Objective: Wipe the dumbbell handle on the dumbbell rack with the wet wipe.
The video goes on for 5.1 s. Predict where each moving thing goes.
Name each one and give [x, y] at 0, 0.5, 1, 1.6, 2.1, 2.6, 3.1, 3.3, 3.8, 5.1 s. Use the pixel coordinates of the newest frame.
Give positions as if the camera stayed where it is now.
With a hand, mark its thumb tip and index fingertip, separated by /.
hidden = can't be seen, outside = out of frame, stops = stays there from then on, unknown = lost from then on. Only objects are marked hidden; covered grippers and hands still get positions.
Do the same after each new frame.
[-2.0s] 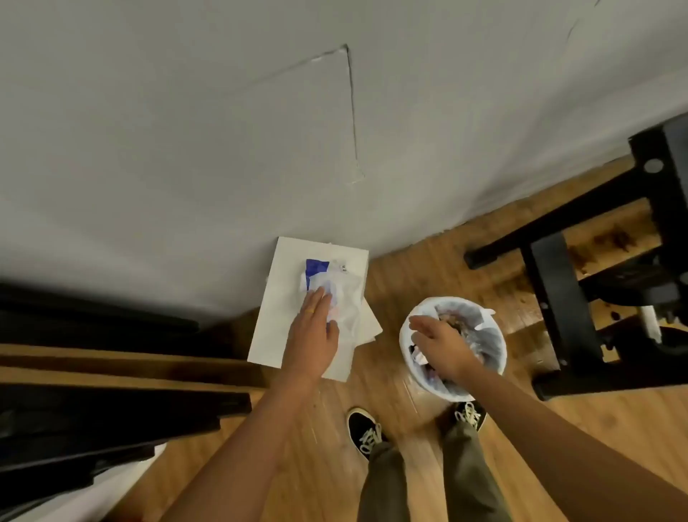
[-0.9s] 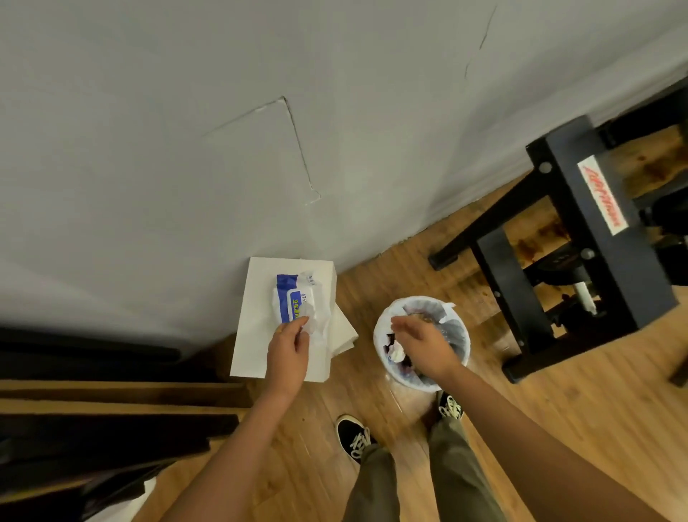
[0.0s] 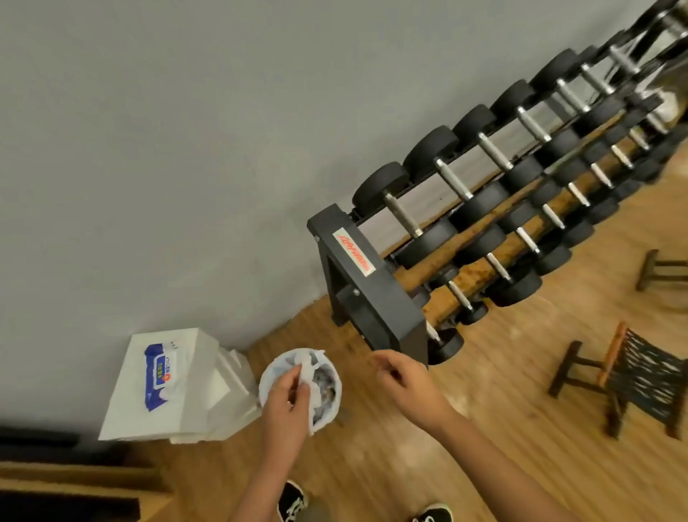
white wet wipe: [310, 390] [405, 309] [409, 240] [434, 198] [442, 180] [433, 178] [429, 168] [434, 173] [419, 189] [400, 204]
left hand: [306, 381]/[306, 363] [392, 292]/[401, 281] [398, 233]/[393, 225] [419, 202]/[419, 198] [417, 194]/[436, 175] [423, 189]/[410, 172] [431, 167]/[422, 162] [437, 162]/[428, 175] [361, 242]/[347, 228] [363, 252]/[347, 239]
right hand: [379, 369]/[368, 357] [416, 291]/[408, 302] [421, 228]/[423, 216] [447, 183]/[438, 181] [446, 172]/[445, 164] [440, 172]/[434, 152] [436, 173]/[426, 163] [433, 182]/[424, 172] [423, 186]/[415, 178] [400, 203]/[395, 200]

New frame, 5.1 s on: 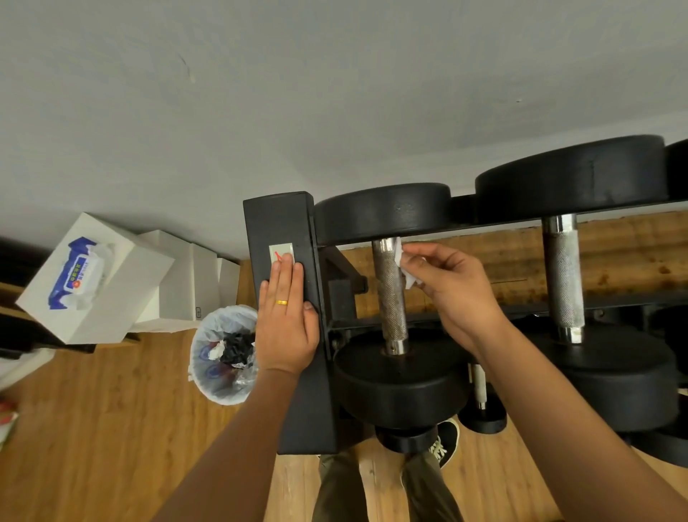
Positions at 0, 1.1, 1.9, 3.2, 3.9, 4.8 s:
white wet wipe: [404, 265] [408, 274] [414, 282] [404, 307] [404, 341] [385, 255]
right hand: [404, 264]/[401, 251] [410, 271]/[400, 259] [418, 280]/[412, 267] [405, 301]/[402, 298] [407, 345]/[405, 338] [391, 255]/[390, 254]

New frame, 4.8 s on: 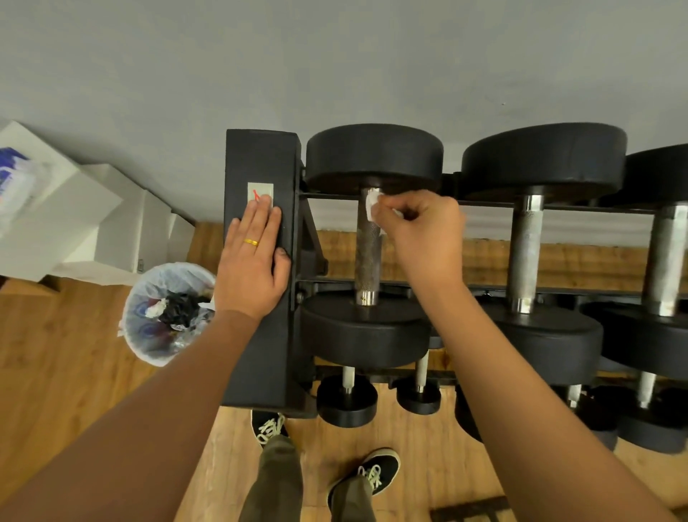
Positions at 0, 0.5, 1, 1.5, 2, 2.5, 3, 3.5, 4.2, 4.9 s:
white wet wipe: [372, 205] [372, 271] [375, 284] [371, 209] [367, 266] [365, 285] [377, 203] [369, 235] [361, 293] [356, 214]
right hand: [378, 205]/[377, 204] [375, 273]/[375, 270] [377, 281]/[378, 275] [376, 211]/[375, 206] [373, 265]/[370, 266] [370, 285]/[366, 281] [377, 210]/[382, 193] [373, 240]/[374, 229] [368, 302]/[361, 294] [398, 234]/[358, 217]

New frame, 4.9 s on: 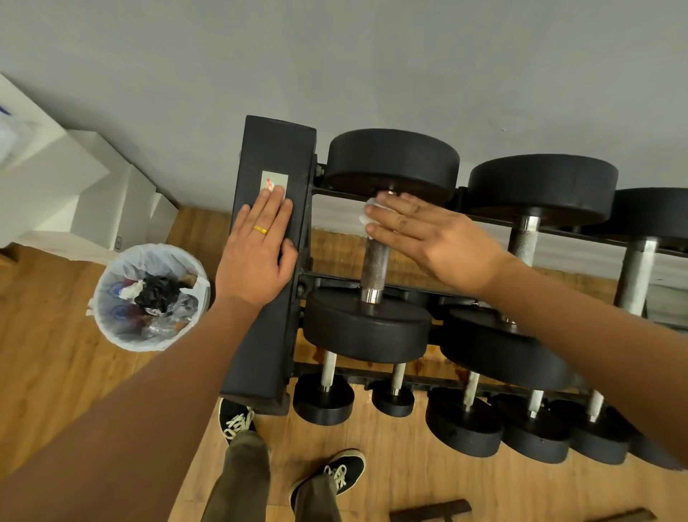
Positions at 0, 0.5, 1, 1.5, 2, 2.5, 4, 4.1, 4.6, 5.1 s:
white wet wipe: [370, 214] [355, 262] [359, 254] [361, 243] [353, 222] [345, 255] [349, 263] [349, 283] [354, 272] [413, 246]
left hand: [285, 237]/[284, 198] [285, 237]/[284, 197] [285, 236]/[284, 197] [286, 236]/[284, 199] [282, 250]/[279, 211] [278, 252]/[277, 216] [278, 253]/[278, 215] [277, 253]/[277, 215] [276, 253]/[277, 216] [291, 246]/[300, 222]
right hand: [407, 238]/[372, 217] [402, 288]/[357, 276] [427, 262]/[366, 254] [422, 281]/[367, 257] [369, 267]/[357, 224] [363, 291]/[348, 258] [370, 289]/[352, 272] [376, 310]/[358, 301] [407, 294]/[361, 283] [423, 256]/[413, 233]

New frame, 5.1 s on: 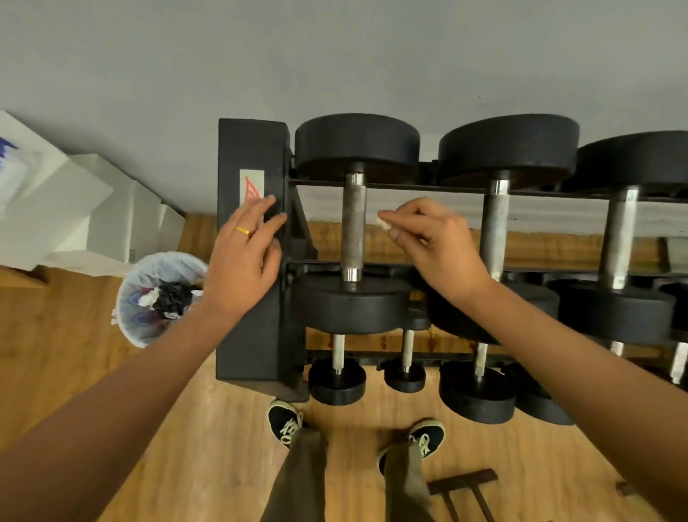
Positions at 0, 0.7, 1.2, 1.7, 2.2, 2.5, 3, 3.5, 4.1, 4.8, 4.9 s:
white wet wipe: [384, 223] [531, 205] [506, 192] [499, 194] [498, 194] [502, 204] [504, 237] [519, 192] [512, 207] [512, 246] [509, 237]
left hand: [273, 237]/[280, 214] [412, 176]/[420, 159] [412, 179]/[426, 153] [413, 176]/[424, 151] stops
right hand: [395, 231]/[382, 211] [532, 210]/[531, 194] [505, 200]/[509, 188] [492, 203]/[493, 192] [493, 203]/[495, 191] [497, 211]/[499, 200] [503, 238]/[503, 227] [519, 195]/[522, 187] [515, 207]/[511, 203] [509, 247]/[514, 242] [508, 239]/[512, 233]

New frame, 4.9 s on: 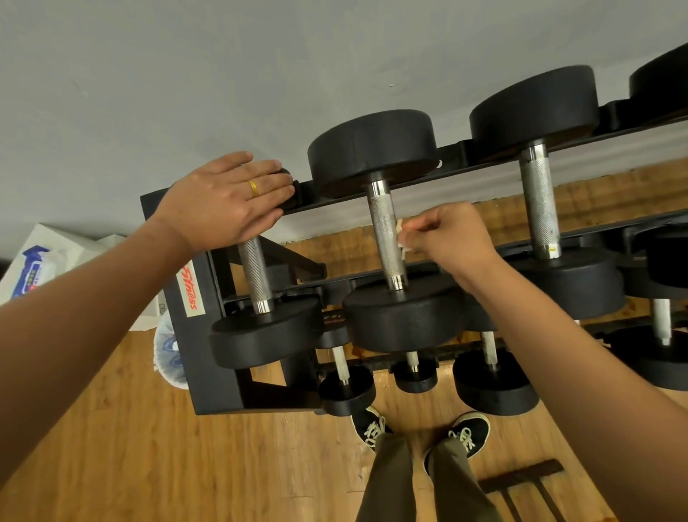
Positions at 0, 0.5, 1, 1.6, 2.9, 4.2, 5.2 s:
white wet wipe: [401, 236] [404, 219] [392, 224] [392, 220] [390, 221] [398, 274] [380, 201]
left hand: [278, 204]/[289, 178] [278, 205]/[288, 179] [278, 205]/[287, 178] [278, 204]/[287, 180] [283, 209]/[287, 179] [279, 205]/[284, 180] [299, 348]/[308, 314]
right hand: [401, 237]/[402, 231] [405, 231]/[406, 213] [397, 225]/[394, 217] [397, 224]/[393, 217] [390, 226]/[388, 224] [401, 279]/[398, 275] [383, 198]/[380, 193]

